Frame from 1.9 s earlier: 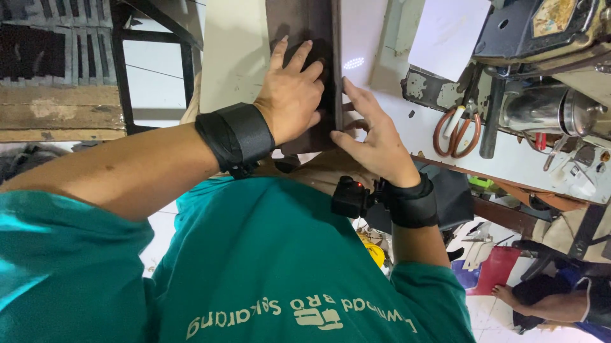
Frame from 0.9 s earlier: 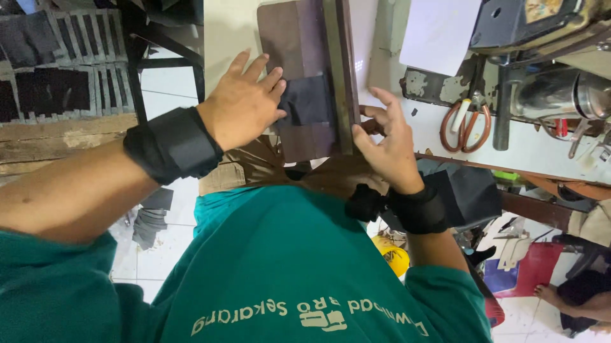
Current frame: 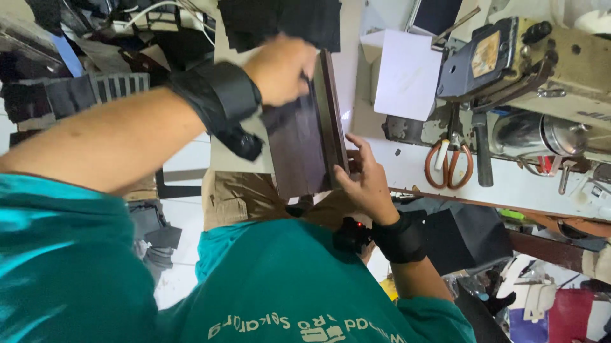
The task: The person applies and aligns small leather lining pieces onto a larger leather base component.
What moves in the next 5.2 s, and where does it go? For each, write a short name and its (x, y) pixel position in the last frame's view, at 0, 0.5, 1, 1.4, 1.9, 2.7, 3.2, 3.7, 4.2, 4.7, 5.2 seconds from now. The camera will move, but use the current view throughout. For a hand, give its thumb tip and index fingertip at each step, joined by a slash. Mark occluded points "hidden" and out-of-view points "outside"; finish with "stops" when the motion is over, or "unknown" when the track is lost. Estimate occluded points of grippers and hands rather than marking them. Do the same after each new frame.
brown hinged metal folding tool: (305, 129) (308, 126) (310, 128) (316, 129) (315, 128) (314, 130) (304, 122) (305, 111) (301, 114) (297, 112) (296, 116)
small black lining piece: (288, 103) (325, 23) hidden hidden hidden hidden hidden hidden hidden hidden hidden
small black lining piece: hidden hidden hidden hidden hidden (111, 123) (289, 142) (301, 136) (306, 136) (308, 141) (303, 143)
left hand: (306, 89)/(306, 73) (326, 9)/outside unknown
right hand: (336, 168)/(348, 134) (339, 165)/(349, 133) (336, 163)/(345, 136) (338, 161)/(346, 137) (337, 160)/(344, 137) (336, 156)/(351, 130) (335, 148)/(347, 113) (316, 156)/(354, 113) (323, 154)/(350, 115) (326, 157)/(333, 118) (309, 178)/(313, 131)

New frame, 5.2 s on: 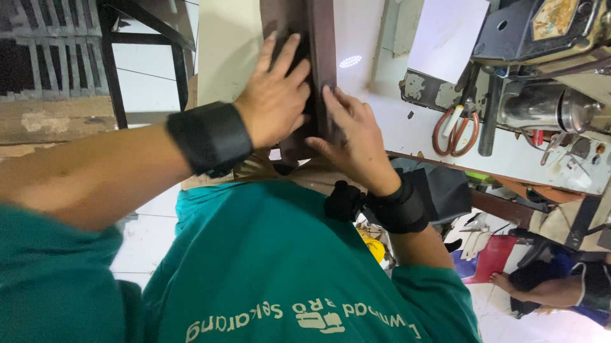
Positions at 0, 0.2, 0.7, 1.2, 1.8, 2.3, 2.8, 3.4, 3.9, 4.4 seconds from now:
brown hinged metal folding tool: (304, 62) (310, 69) (319, 74) (317, 73) (325, 82) (328, 76) (342, 79) (347, 81) (345, 81) (343, 78)
small black lining piece: (304, 97) (296, 107) (307, 96) (304, 91) outside hidden hidden hidden hidden hidden
small black lining piece: hidden hidden hidden hidden hidden hidden hidden hidden (37, 61) (72, 47)
left hand: (299, 121)/(295, 91) (286, 126)/(291, 78) (277, 118)/(291, 80) (291, 81)/(284, 63) outside outside (49, 59)/(40, 22) (51, 60)/(35, 31) (28, 46)/(24, 34) (67, 35)/(51, 25)
right hand: (311, 144)/(325, 86) (305, 146)/(317, 100) (357, 131)/(374, 93) (355, 126)/(373, 87) (360, 130)/(371, 99) (358, 126)/(369, 95) (367, 125)/(374, 100) (371, 124)/(376, 104) (367, 125)/(374, 101) (363, 124)/(373, 98)

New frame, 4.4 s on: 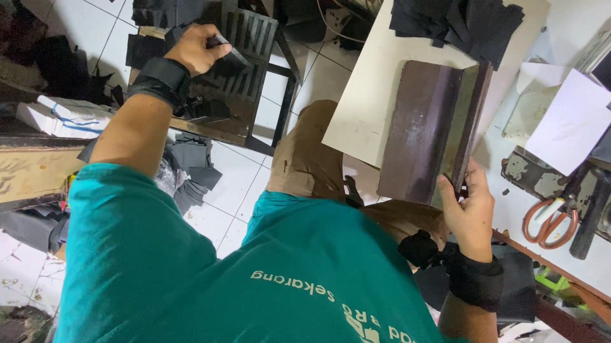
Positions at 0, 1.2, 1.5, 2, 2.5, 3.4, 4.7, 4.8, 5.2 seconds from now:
brown hinged metal folding tool: (434, 133) (438, 134) (439, 135) (435, 135) (415, 130) (411, 122) (408, 128) (407, 127) (414, 129)
small black lining piece: (227, 57) (231, 78) (238, 86) (247, 81) (392, 137) (408, 143) (407, 148) (409, 147) (400, 150)
left hand: (229, 48)/(221, 40) (234, 73)/(232, 71) (239, 81)/(238, 80) (260, 78)/(251, 72) (415, 128)/(417, 109) (403, 154)/(418, 125) (403, 155)/(401, 140) (401, 155)/(398, 141) (390, 167)/(402, 137)
right hand: (442, 177)/(457, 158) (442, 176)/(458, 159) (442, 177)/(458, 159) (440, 177)/(458, 156) (434, 169)/(469, 138) (418, 163)/(473, 137) (423, 177)/(439, 137) (419, 181)/(440, 138) (401, 182)/(429, 149)

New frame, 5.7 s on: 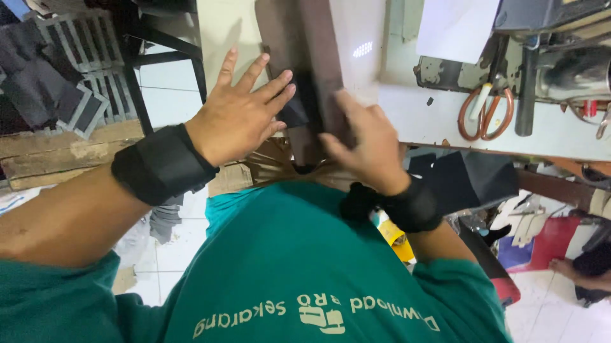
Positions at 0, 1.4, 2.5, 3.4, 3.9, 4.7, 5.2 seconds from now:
brown hinged metal folding tool: (305, 74) (310, 70) (319, 66) (319, 66) (319, 66) (333, 62) (337, 60)
small black lining piece: (296, 103) (311, 102) (284, 86) outside hidden hidden hidden
stack of black lining pieces: (38, 93) (38, 93) (38, 93) (38, 93) (40, 73) (42, 47) (29, 67)
left hand: (282, 125)/(290, 84) (295, 114)/(313, 78) (297, 63)/(314, 45) outside (66, 4)/outside (65, 68)/(40, 51) (19, 72)/(4, 64)
right hand: (330, 137)/(344, 92) (342, 100)/(330, 71) (382, 91)/(384, 75) (382, 92)/(388, 78) (391, 87)/(388, 74) (372, 92)/(385, 70) (375, 91)/(387, 73)

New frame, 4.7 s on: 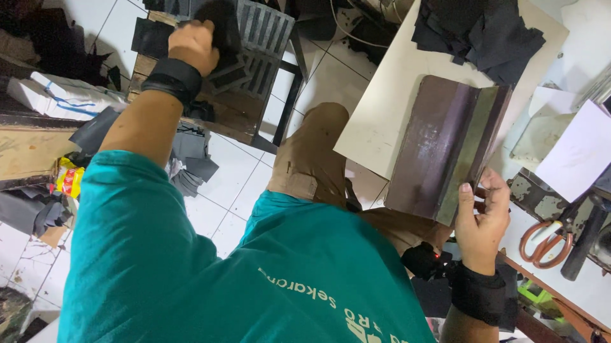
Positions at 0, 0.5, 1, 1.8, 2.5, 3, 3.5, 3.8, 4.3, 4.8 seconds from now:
brown hinged metal folding tool: (447, 150) (450, 149) (450, 148) (451, 148) (446, 148) (440, 141) (436, 137) (435, 136) (428, 136) (435, 136)
small black lining piece: hidden hidden hidden (230, 64) (314, 32) (411, 128) (423, 153) (427, 155) (425, 157) (423, 151)
stack of black lining pieces: (220, 30) (201, 38) (209, 39) stops
left hand: (214, 48)/(207, 29) (184, 36)/(177, 25) (186, 65)/(179, 41) (220, 71)/(218, 64) (290, 38)/(299, 24) (448, 166)/(451, 161) (402, 165)/(433, 141) (405, 176)/(431, 139) (415, 174)/(433, 139) (412, 175)/(429, 141)
right hand: (466, 186)/(483, 174) (467, 186)/(483, 178) (467, 186)/(485, 174) (466, 185)/(480, 181) (464, 183)/(487, 167) (451, 181)/(487, 155) (419, 180)/(494, 158) (426, 181)/(497, 156) (430, 182)/(485, 155) (438, 188)/(472, 150)

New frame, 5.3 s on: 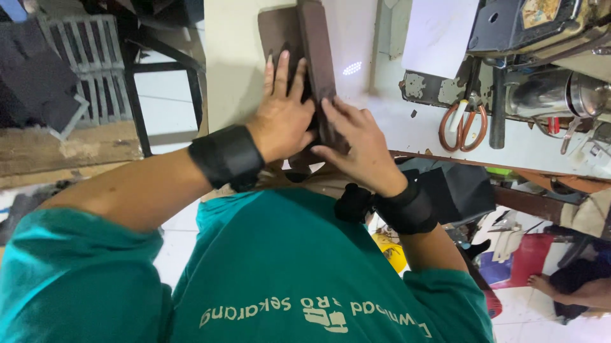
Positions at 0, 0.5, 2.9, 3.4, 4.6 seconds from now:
brown hinged metal folding tool: (302, 81) (308, 75) (327, 81) (343, 78) (345, 77)
small black lining piece: hidden hidden hidden (78, 95) (62, 87)
left hand: (307, 135)/(303, 100) (300, 123)/(317, 92) (90, 31)/(73, 25) (97, 123)/(77, 114) (60, 101)/(47, 95)
right hand: (316, 152)/(325, 100) (307, 152)/(321, 111) (367, 120)/(375, 93) (377, 116)/(384, 93) (380, 114)/(386, 91)

